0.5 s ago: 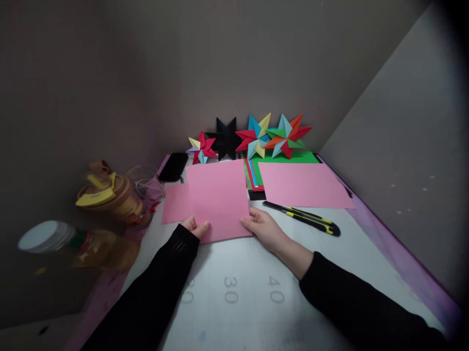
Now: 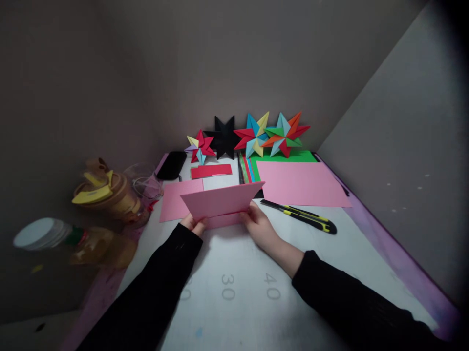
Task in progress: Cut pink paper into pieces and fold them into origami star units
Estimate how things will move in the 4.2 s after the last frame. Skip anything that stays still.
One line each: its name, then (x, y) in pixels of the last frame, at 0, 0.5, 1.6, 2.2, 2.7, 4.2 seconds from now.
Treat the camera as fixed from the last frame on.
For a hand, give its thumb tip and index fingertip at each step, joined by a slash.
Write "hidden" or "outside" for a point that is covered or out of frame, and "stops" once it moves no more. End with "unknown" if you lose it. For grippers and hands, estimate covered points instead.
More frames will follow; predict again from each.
pink paper sheet with creases: (223, 205) (224, 214) (222, 213) (223, 211) (222, 218) (250, 213)
right hand: (241, 211)/(236, 205) (240, 211)/(239, 206) (242, 215)/(239, 211) (247, 221)/(246, 215) (252, 214)/(251, 218) (279, 196)/(279, 200)

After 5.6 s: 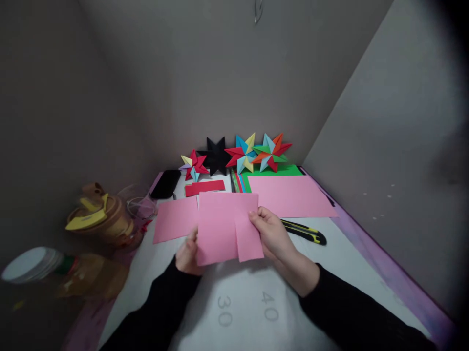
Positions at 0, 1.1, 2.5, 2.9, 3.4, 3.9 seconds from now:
pink paper sheet with creases: (229, 227) (220, 217) (220, 233) (207, 221) (211, 217) (212, 216)
right hand: (251, 211)/(256, 218) (237, 229)/(245, 228) (233, 236)/(231, 222) (232, 229)/(234, 232) (236, 223)/(241, 231) (240, 227)/(235, 211)

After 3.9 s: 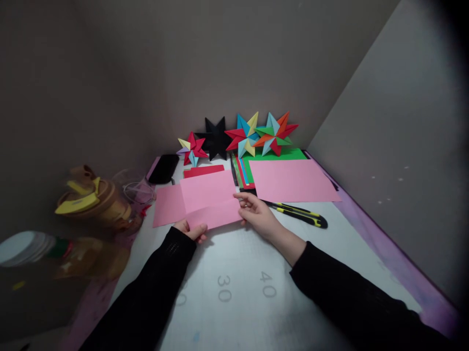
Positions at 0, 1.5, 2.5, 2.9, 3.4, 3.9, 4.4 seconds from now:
left hand: (210, 224)/(204, 228) (202, 221)/(201, 218) (208, 220)/(200, 219) (208, 220)/(201, 220) (207, 221)/(200, 216) (201, 218)/(195, 223) (199, 219)/(187, 232)
right hand: (239, 211)/(234, 196) (237, 215)/(236, 197) (240, 204)/(246, 209) (241, 204)/(245, 202) (241, 204)/(242, 198) (243, 205)/(245, 198) (244, 208)/(246, 200)

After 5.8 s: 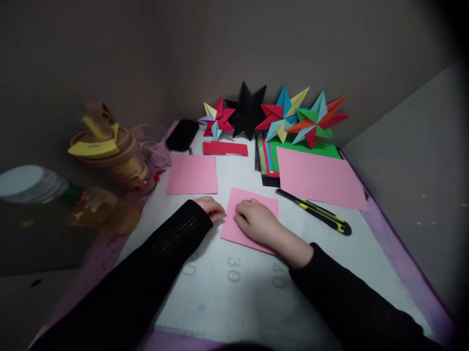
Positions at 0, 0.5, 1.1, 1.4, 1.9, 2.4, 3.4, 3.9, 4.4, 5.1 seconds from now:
pink paper sheet with creases: (250, 220) (250, 218) (251, 218) (252, 218) (251, 219) (253, 219) (254, 218) (246, 209) stops
left hand: (222, 217)/(222, 214) (228, 237)/(219, 223) (224, 229)/(222, 225) (230, 238)/(229, 234) (232, 240)/(234, 239) (232, 244)/(242, 240) (252, 241)/(257, 238) (247, 235)/(256, 229) (248, 237)/(267, 233) (246, 239)/(266, 233)
right hand: (236, 215)/(239, 220) (237, 217)/(237, 219) (236, 219)/(235, 217) (237, 220)/(236, 217) (234, 226)/(236, 219) (264, 229)/(260, 223) (274, 226)/(273, 225) (268, 211)/(269, 217) stops

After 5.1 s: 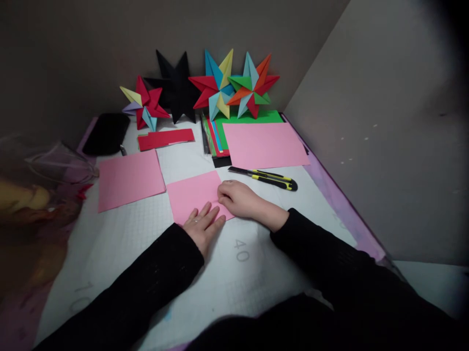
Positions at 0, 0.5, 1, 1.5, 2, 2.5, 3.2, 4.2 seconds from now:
left hand: (206, 231)/(224, 218) (207, 233)/(225, 218) (206, 240)/(226, 218) (204, 244)/(225, 218) (179, 249)/(196, 235) (182, 241)/(185, 228) (204, 234)/(199, 222) (198, 228)/(198, 216)
right hand: (222, 198)/(223, 202) (222, 198)/(223, 202) (240, 225)/(224, 221) (250, 227)/(234, 215) (244, 235)/(228, 221) (227, 230)/(216, 218) (221, 224)/(210, 219) (216, 226)/(205, 214)

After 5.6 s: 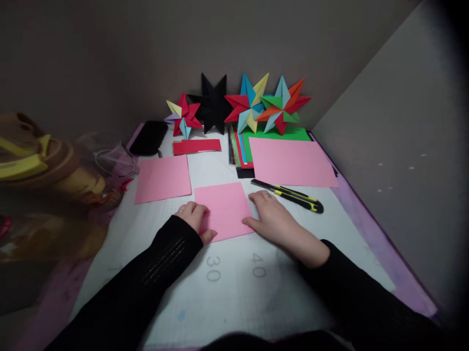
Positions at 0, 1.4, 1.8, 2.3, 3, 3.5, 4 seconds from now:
pink paper sheet with creases: (224, 212) (227, 199) (225, 198) (224, 196) (227, 189) (222, 186) (227, 192)
right hand: (246, 218)/(248, 200) (240, 202)/(240, 196) (240, 204)/(239, 192) (241, 204)/(240, 194) (245, 203)/(242, 192) (248, 198)/(249, 189) (248, 197)/(248, 190)

